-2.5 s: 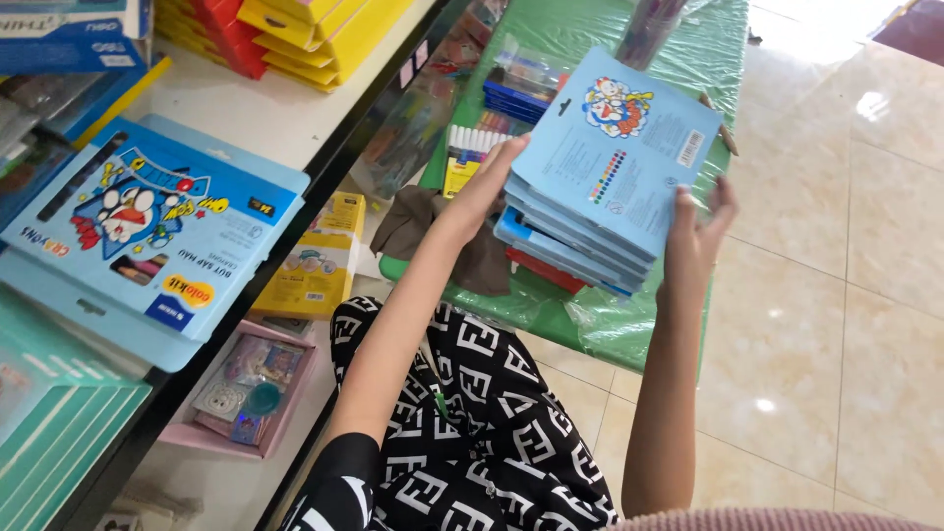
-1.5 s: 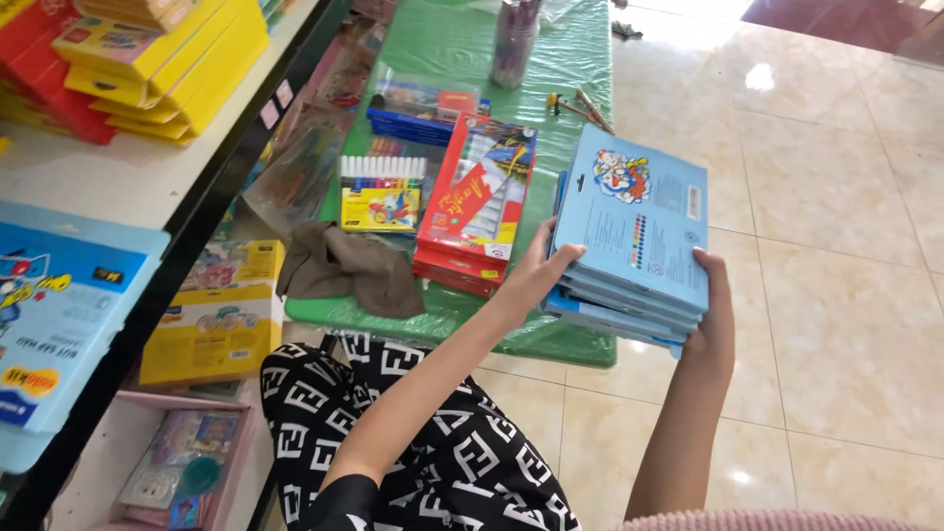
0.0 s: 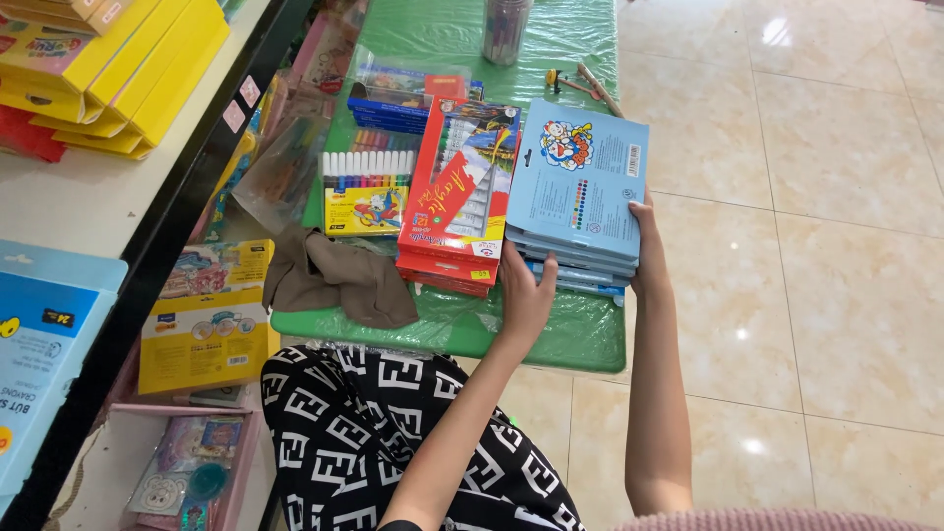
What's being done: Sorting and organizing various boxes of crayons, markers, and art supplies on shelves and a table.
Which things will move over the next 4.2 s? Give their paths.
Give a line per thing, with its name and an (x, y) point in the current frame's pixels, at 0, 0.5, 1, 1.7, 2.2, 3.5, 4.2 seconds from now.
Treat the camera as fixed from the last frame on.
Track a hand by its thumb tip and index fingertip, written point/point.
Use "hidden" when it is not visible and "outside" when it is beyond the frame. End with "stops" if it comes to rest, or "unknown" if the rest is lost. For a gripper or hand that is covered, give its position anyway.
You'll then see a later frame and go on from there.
stack of light blue crayon boxes: (578, 195) (572, 188) (507, 263) (507, 263) (507, 263) (507, 263) (533, 269)
bright blue cartoon crayon boxes: (32, 361) (32, 361) (32, 361) (22, 330) outside (579, 192) (570, 183)
stack of red acrylic paint boxes: (460, 189) (460, 189) (460, 189) (460, 189) (460, 189) (460, 189) (441, 196)
left hand: (555, 258)/(514, 232) (561, 301)/(532, 252) (228, 363)/(172, 333) outside outside (550, 232)/(551, 202) (446, 313)/(457, 266)
right hand: (636, 204)/(632, 175) (607, 241)/(641, 204) (273, 313)/(238, 272) outside/(48, 227) (1, 304)/(69, 271) (623, 201)/(631, 185) (538, 296)/(551, 256)

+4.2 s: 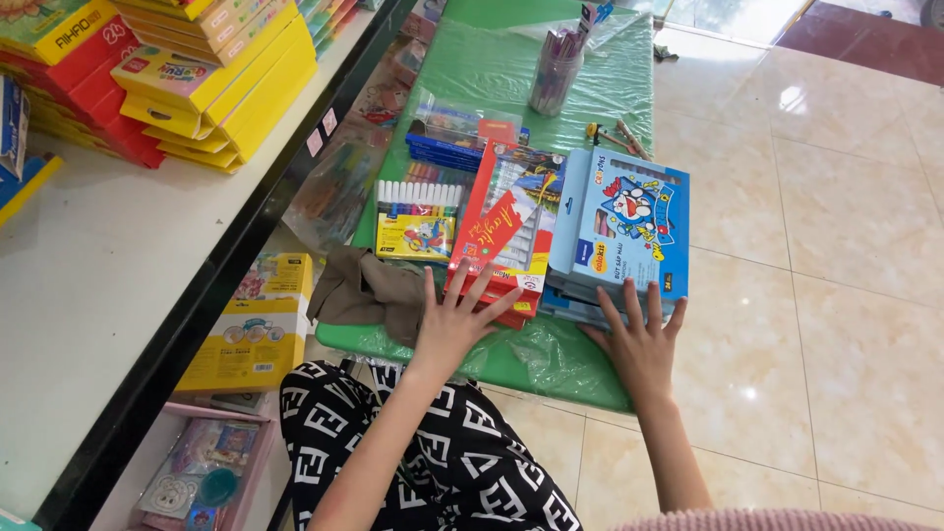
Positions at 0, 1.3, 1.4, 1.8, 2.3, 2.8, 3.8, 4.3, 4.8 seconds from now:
stack of light blue crayon boxes: (597, 299) (608, 223) (605, 218) (601, 202) (600, 195) (616, 204) stops
bright blue cartoon crayon boxes: (627, 224) (631, 152) (632, 148) (629, 132) stops
stack of red acrylic paint boxes: (506, 224) (521, 166) (523, 160) (526, 145) (527, 138) (521, 144) stops
yellow marker packs: (416, 215) (416, 215) (416, 215) (416, 215) (416, 215) (416, 215) (416, 203) (404, 198) (404, 198)
blue and clear stationery packs: (460, 136) (460, 136) (460, 136) (460, 136) (460, 136) (460, 136) (460, 136) (445, 96) (453, 103)
left hand: (497, 335)/(519, 290) (516, 271)/(538, 217) (519, 260)/(540, 211) (524, 245)/(543, 191) (523, 239)/(544, 181) (513, 241)/(526, 185) (413, 188)/(399, 161) (421, 131)/(394, 109) (435, 129)/(410, 115)
right hand: (585, 327)/(604, 290) (594, 260)/(598, 225) (594, 255)/(599, 219) (594, 239)/(600, 204) (594, 230)/(603, 195) (580, 218)/(582, 193) (432, 212)/(430, 180) (439, 147)/(464, 130) (445, 135)/(473, 128)

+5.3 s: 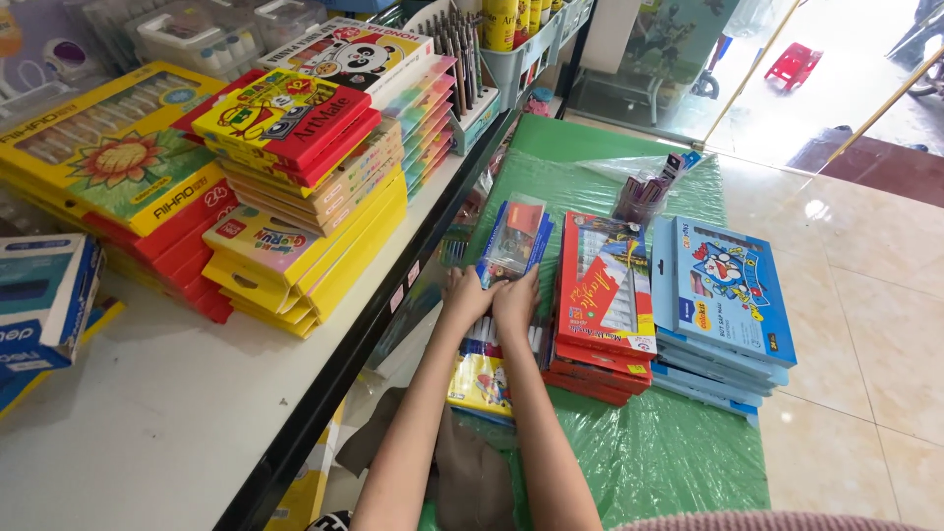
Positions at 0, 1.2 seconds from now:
blue and clear stationery packs: (515, 240) (502, 313)
left hand: (505, 284)/(472, 271) (397, 373)/(360, 323)
right hand: (510, 279)/(541, 263) (415, 363)/(444, 299)

